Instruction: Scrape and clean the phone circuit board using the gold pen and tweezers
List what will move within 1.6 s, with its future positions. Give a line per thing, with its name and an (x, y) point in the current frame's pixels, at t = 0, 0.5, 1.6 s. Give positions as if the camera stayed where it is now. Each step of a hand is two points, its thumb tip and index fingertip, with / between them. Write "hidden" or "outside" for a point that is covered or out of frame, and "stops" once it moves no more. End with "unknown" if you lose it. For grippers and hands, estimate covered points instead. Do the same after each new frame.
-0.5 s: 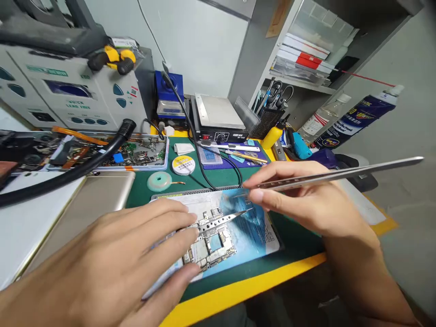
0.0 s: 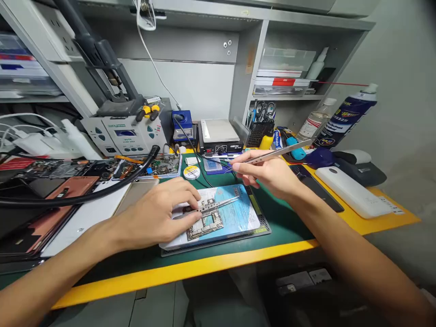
perforated metal tweezers: (213, 208) (210, 188) (210, 190)
slim metal scraper pen: (270, 155) (264, 153) (262, 189)
left hand: (198, 213)/(196, 213) (200, 198)/(193, 195) (206, 191)/(202, 193)
right hand: (231, 167)/(233, 168) (236, 153)/(231, 157) (229, 192)/(226, 185)

